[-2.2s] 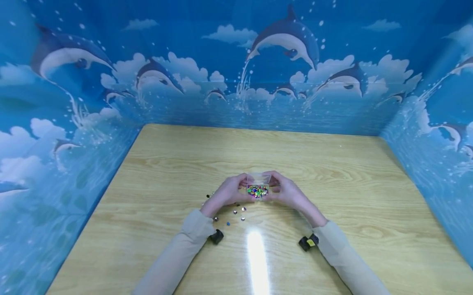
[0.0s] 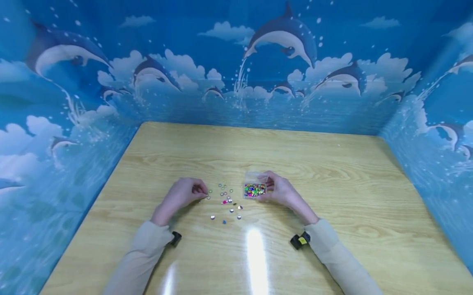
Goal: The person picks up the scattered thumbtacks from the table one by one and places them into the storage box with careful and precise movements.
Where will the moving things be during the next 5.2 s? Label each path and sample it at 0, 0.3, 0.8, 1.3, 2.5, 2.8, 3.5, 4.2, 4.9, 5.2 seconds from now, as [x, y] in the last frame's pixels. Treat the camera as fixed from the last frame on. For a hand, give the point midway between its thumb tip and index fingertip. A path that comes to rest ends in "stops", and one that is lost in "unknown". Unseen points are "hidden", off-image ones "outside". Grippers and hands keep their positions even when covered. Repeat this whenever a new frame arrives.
black thumbtack: [204, 194] [204, 193] [224, 185] [248, 188] hidden hidden hidden hidden hidden hidden
silver thumbtack: [210, 191] [210, 191] hidden hidden hidden hidden [211, 189] [231, 184] [250, 189] hidden
left hand: [205, 195] [204, 195] [222, 186] [248, 190] [234, 182] [221, 180] [210, 189] [230, 185] [250, 191] [248, 188]

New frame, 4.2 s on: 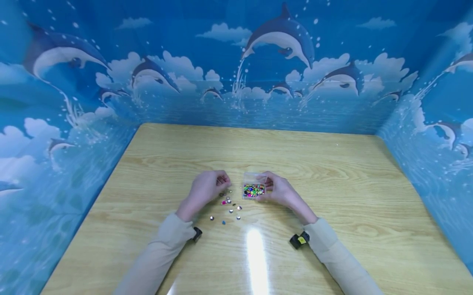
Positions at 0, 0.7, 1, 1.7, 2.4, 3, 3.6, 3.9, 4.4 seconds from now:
silver thumbtack: [230, 184] [249, 189] hidden hidden hidden hidden hidden hidden hidden
pale metallic thumbtack: hidden hidden hidden hidden [209, 193] [219, 185] [246, 184] hidden hidden
left hand: [229, 186] [249, 191] [247, 189] [215, 187] [208, 192] [218, 186] [245, 186] [246, 185] [223, 183]

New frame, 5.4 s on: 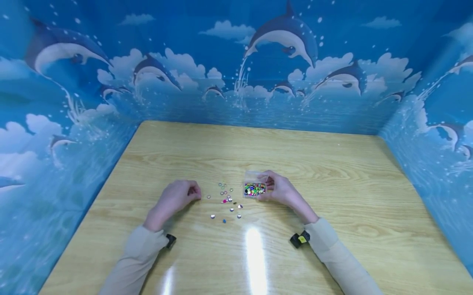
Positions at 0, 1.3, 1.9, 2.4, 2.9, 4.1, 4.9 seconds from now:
small metallic thumbtack: [200, 197] [253, 186] hidden hidden hidden hidden hidden
shiny silver thumbtack: [213, 216] [213, 216] [213, 216] [213, 216] [213, 216] [234, 194] [250, 184]
left hand: [199, 197] [253, 188] [239, 185] [217, 201] [213, 217] [234, 196] [249, 185]

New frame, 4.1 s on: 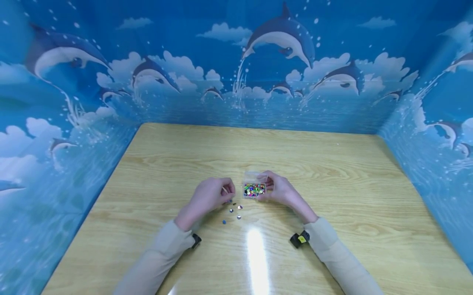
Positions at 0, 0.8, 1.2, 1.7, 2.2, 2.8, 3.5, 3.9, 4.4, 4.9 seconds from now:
shiny silver thumbtack: [234, 194] [249, 184] hidden hidden hidden hidden hidden hidden hidden hidden
silver thumbtack: hidden hidden hidden [209, 197] [216, 190] [245, 186] hidden hidden hidden hidden
left hand: [233, 196] [248, 185] [221, 183] [207, 198] [214, 191] [244, 187] [243, 184] [221, 174] [223, 184] [223, 183]

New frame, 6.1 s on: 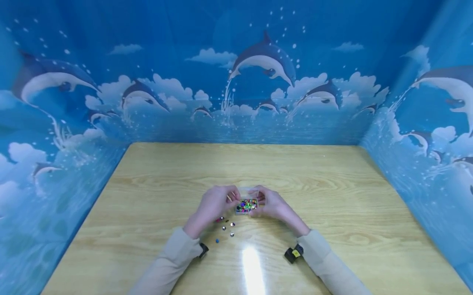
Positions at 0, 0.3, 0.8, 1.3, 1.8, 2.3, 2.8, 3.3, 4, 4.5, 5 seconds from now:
pale blue thumbtack: hidden hidden hidden hidden [211, 203] [212, 202] [231, 197] [246, 202] hidden hidden hidden
pale metallic thumbtack: [216, 202] [216, 202] [216, 202] [216, 202] [216, 202] [216, 202] hidden hidden hidden [217, 202] [229, 197]
left hand: [239, 203] [240, 204] [243, 202] [219, 200] [209, 204] [211, 204] [230, 199] [246, 204] [221, 196] [217, 202] [228, 199]

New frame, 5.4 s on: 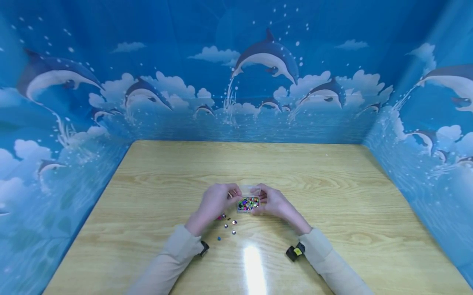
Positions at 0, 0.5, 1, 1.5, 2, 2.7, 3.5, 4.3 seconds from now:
pale green thumbtack: hidden hidden [217, 204] [219, 198] [239, 201] [245, 199] hidden hidden
silver thumbtack: [219, 208] [219, 208] [219, 208] [219, 208] hidden hidden [220, 207] [232, 199]
left hand: [241, 200] [232, 194] [217, 204] [218, 199] [238, 203] [244, 200] [219, 208] [231, 202]

